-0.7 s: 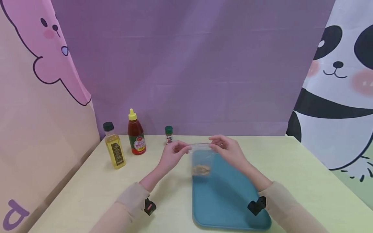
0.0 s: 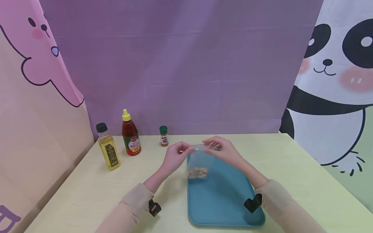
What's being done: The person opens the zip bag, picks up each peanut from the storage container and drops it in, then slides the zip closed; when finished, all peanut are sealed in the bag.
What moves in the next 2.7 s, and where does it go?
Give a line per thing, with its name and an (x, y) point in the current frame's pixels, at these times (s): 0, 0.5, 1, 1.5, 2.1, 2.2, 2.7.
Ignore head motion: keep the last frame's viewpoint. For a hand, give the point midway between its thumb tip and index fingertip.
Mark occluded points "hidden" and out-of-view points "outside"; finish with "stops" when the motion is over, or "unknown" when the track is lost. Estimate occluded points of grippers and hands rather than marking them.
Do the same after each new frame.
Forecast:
left hand: (200, 147) (200, 147) (199, 148) (194, 149) (189, 146) (188, 146) unknown
right hand: (210, 146) (203, 148) (201, 149) (203, 150) (210, 148) (211, 148) unknown

